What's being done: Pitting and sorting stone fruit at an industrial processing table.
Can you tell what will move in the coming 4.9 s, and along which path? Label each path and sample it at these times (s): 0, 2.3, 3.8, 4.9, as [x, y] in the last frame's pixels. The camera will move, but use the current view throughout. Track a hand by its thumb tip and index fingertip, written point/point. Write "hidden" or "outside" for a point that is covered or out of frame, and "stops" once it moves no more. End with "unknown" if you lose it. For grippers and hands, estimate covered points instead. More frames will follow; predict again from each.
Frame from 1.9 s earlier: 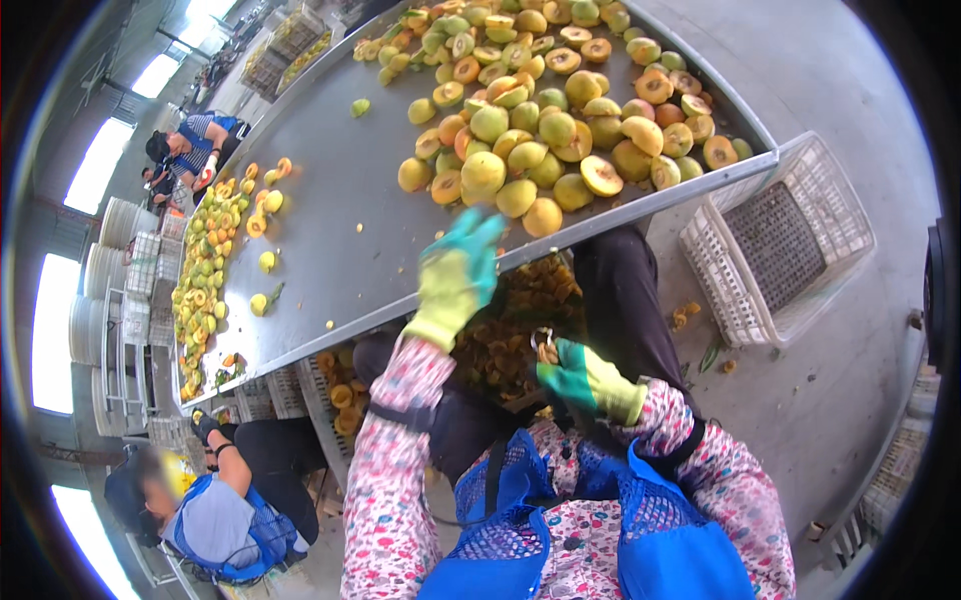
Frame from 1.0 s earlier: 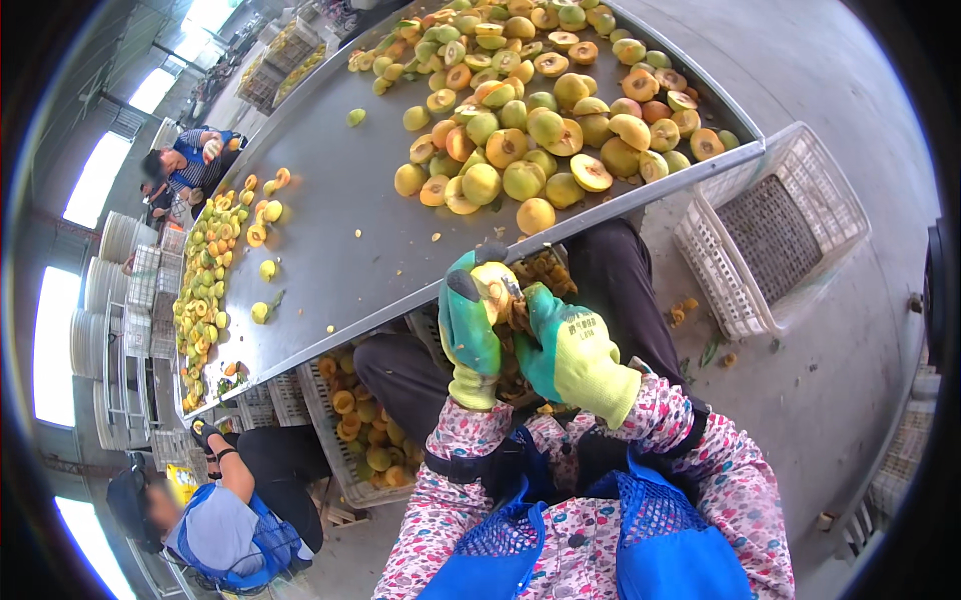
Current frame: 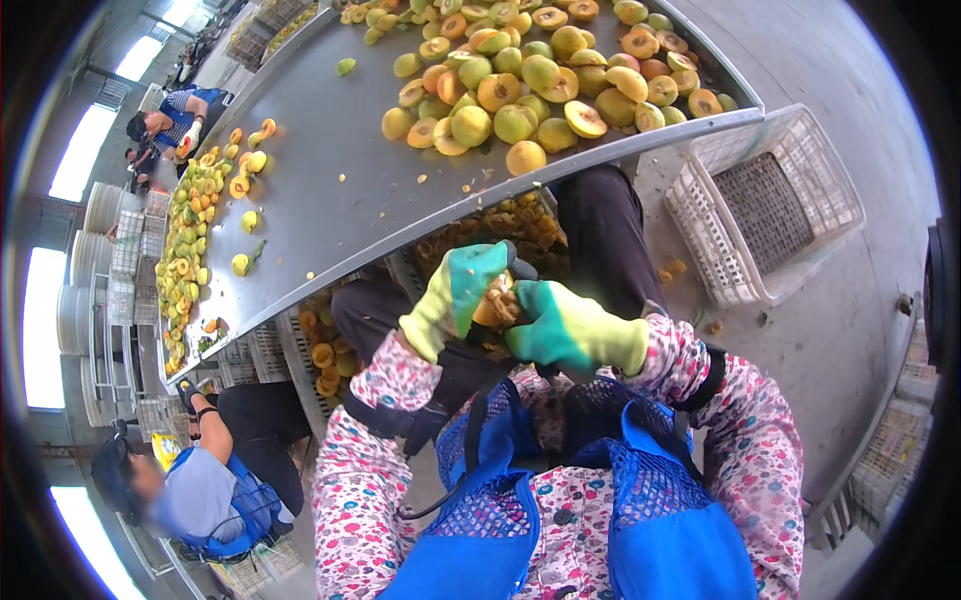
metal pitting tool with wrapped handle: [505, 300] [521, 243] [522, 325] [528, 327]
yellow-orange peach half: [526, 159] [447, 232] [513, 317] [521, 316]
left hand: [507, 256]/[521, 268] [450, 255]/[475, 255] [498, 259]/[531, 289] [505, 262]/[536, 287]
right hand: [520, 340]/[517, 328] [529, 272]/[534, 245] [534, 362]/[535, 340] [539, 360]/[543, 346]

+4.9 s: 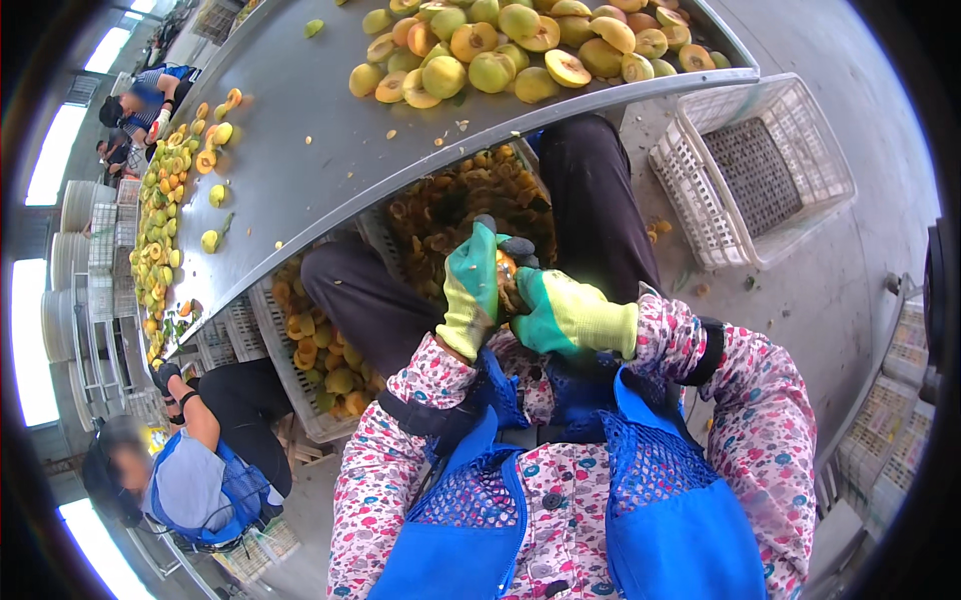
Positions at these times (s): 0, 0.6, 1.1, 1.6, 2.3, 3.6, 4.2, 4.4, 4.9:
metal pitting tool with wrapped handle: [510, 288] [495, 314] [497, 315] [481, 304] [477, 262] [485, 197] [509, 195] [498, 190] [487, 236]
yellow-orange peach half: [503, 276] [484, 303] [491, 306] [477, 278] hidden hidden hidden hidden hidden
yellow-green peach half: [443, 76] [443, 76] [443, 76] [443, 76] [443, 76] [455, 193] [460, 220] [461, 218] [469, 232]
left hand: [484, 218]/[518, 245] [469, 253]/[508, 273] [473, 246]/[509, 270] [462, 243]/[487, 252] [269, 327]/[258, 321] [444, 183]/[444, 153] [471, 217]/[441, 181] [436, 212]/[457, 186] [470, 215]/[464, 192]
right hand: [523, 324]/[528, 308] [510, 355]/[511, 347] [514, 351]/[517, 348] [487, 346]/[483, 339] [481, 294]/[477, 283] [494, 235]/[495, 198] [491, 228]/[490, 211] [487, 225]/[497, 214] [497, 271]/[507, 248]

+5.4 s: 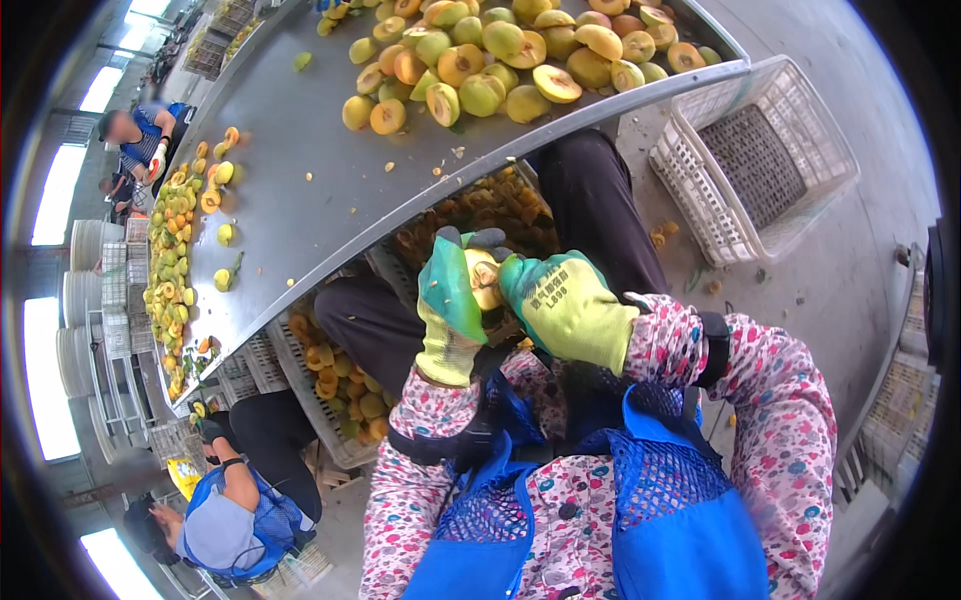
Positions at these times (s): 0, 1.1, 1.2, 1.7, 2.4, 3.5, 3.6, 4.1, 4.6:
metal pitting tool with wrapped handle: [502, 270] [526, 298] [516, 297] [515, 294] [509, 308] [499, 265] [504, 264] [506, 269] [504, 211]
yellow-green peach half: [480, 279] hidden hidden [518, 264] [500, 305] [317, 346] [313, 352] hidden hidden
orange-fleshed peach half: [387, 117] [387, 117] [387, 117] [387, 117] [387, 117] [387, 117] [387, 117] [408, 144] [438, 184]
left hand: [443, 241]/[483, 232] [512, 246]/[519, 235] [510, 245]/[519, 234] [505, 238]/[528, 240] [504, 260]/[527, 266] [303, 343]/[286, 329] [299, 340]/[282, 329] [383, 140]/[363, 124] [410, 184]/[425, 164]
right hand: [528, 313]/[521, 281] [528, 336]/[511, 318] [524, 339]/[508, 324] [530, 338]/[522, 322] [522, 345]/[515, 339] [508, 295]/[509, 285] [510, 293]/[513, 285] [499, 319]/[501, 309] [501, 259]/[506, 244]

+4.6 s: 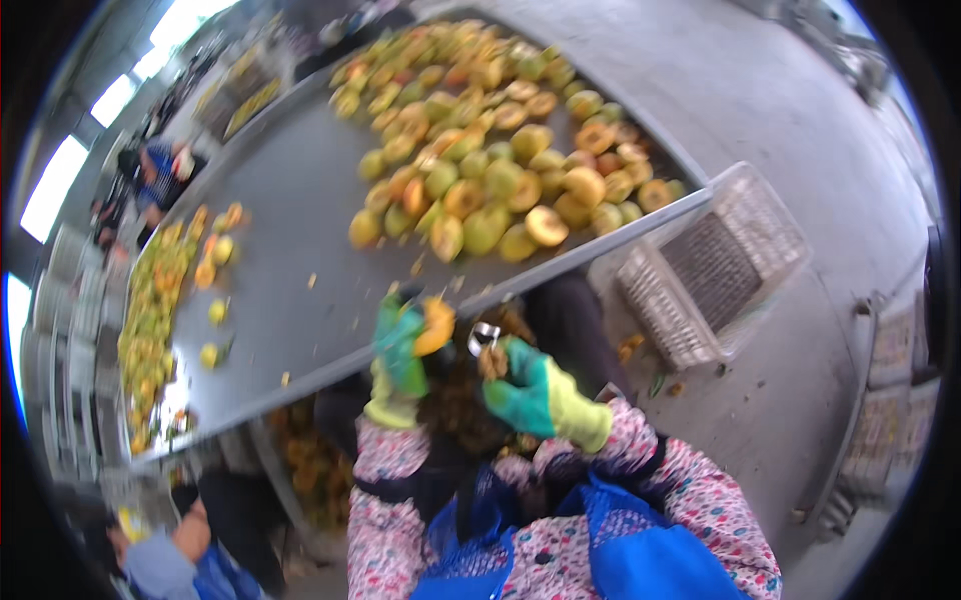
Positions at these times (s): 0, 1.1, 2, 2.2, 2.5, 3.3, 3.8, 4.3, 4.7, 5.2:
metal pitting tool with wrapped handle: [488, 349] [487, 393] [450, 424] [455, 410] [470, 378] [460, 369] [474, 377] [480, 386] [480, 389] [492, 390]
orange-fleshed peach half: [432, 325] [480, 385] [400, 417] [318, 465] hidden hidden hidden hidden hidden hidden
golden peach half: [365, 229] [365, 229] [365, 229] [365, 229] [365, 229] [380, 333] [449, 383] [460, 391] [472, 392] [479, 374]
left hand: [406, 323]/[417, 305] [466, 369]/[480, 352] [380, 410]/[378, 390] [311, 453]/[297, 444] [321, 344]/[308, 330] [338, 325]/[381, 316] [426, 369]/[435, 343] [433, 386]/[438, 353] [443, 376]/[459, 348] [466, 364]/[464, 346]
right hand: [487, 389]/[490, 377] [504, 435]/[502, 407] [468, 454]/[471, 465] [464, 436]/[459, 438] [472, 391]/[457, 400] [466, 392]/[468, 375] [485, 411]/[484, 378] [488, 421]/[488, 408] [501, 428]/[502, 403] [507, 429]/[502, 397]

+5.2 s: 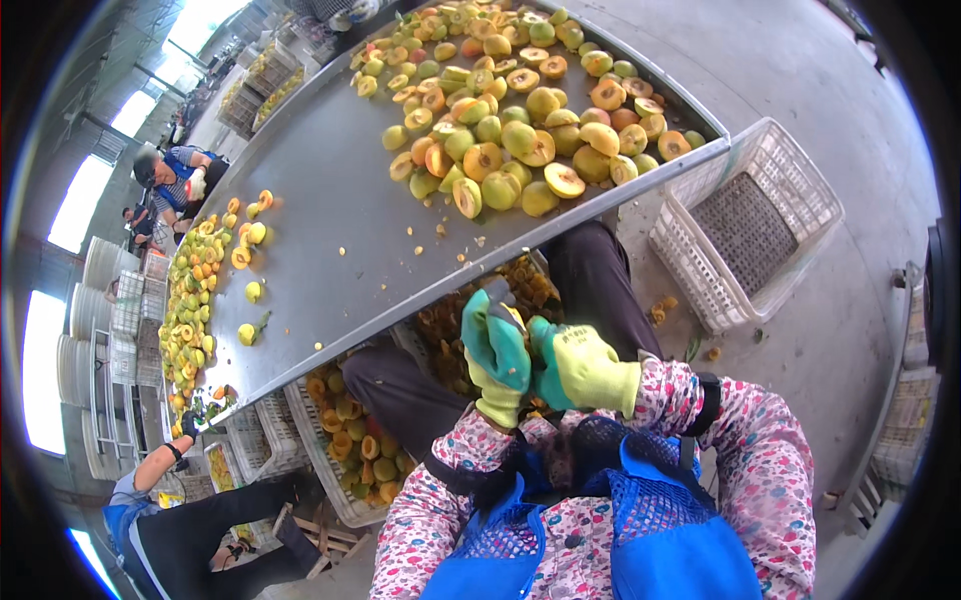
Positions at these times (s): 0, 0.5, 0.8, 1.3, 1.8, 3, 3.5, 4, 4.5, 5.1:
metal pitting tool with wrapped handle: [525, 337] [537, 339] [536, 338] [526, 340] [541, 354] [517, 354] [492, 288] [485, 329] [480, 339] [492, 344]
golden peach half: [510, 318] [520, 333] [526, 334] [521, 331] [536, 351] hidden hidden hidden hidden hidden
yellow-green peach half with pit: [467, 196] [467, 196] [467, 196] [467, 196] [467, 196] hidden [419, 244] [447, 335] [466, 334] [481, 340]
greenish peach half with pit: [451, 180] [451, 180] [451, 180] [451, 180] [451, 180] hidden [427, 213] [446, 236] stops
left hand: [499, 308]/[498, 291] [502, 298]/[530, 294] [515, 312]/[529, 304] [511, 304]/[525, 301] [548, 339]/[550, 333] [458, 239]/[464, 197] [419, 233]/[412, 225] [436, 334]/[428, 303] [456, 330]/[452, 306] [459, 304]/[490, 308]
right hand: [539, 378]/[536, 345] [550, 370]/[555, 353] [547, 378]/[547, 369] [546, 383]/[545, 357] [547, 397]/[550, 389] [520, 380]/[521, 384] [489, 314]/[493, 316] [497, 356]/[495, 322] [498, 372]/[497, 344] [513, 375]/[508, 350]

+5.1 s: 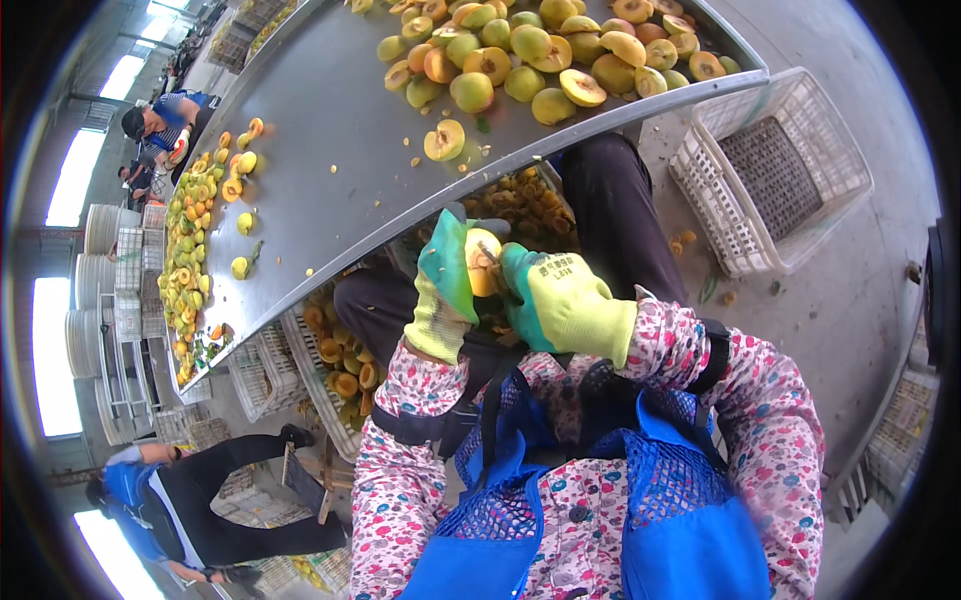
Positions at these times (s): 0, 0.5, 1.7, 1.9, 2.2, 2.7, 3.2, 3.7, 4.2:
metal pitting tool with wrapped handle: [494, 265] [508, 275] [492, 319] [485, 318] [459, 303] [469, 233] [506, 224] [512, 249] [503, 255]
yellow-green peach half with pit: [480, 261] [489, 277] [472, 323] [465, 307] [378, 321] hidden hidden hidden hidden
greenish peach half with pit: [443, 141] [443, 141] [443, 141] [443, 141] [443, 141] [443, 141] [421, 157] [473, 241] [486, 246]
left hand: [455, 218]/[493, 225] [501, 252]/[517, 244] [459, 273]/[487, 267] [460, 279]/[489, 266] [359, 300]/[363, 276] [355, 238]/[342, 221] [434, 156]/[435, 152] [467, 256]/[437, 205] [473, 241]/[466, 216]
right hand: [517, 302]/[512, 273] [523, 312]/[521, 292] [513, 357]/[502, 358] [506, 361]/[508, 363] [473, 342]/[460, 334] [475, 257]/[474, 260] [498, 253]/[504, 245] [508, 282]/[519, 261] [514, 296]/[522, 265]

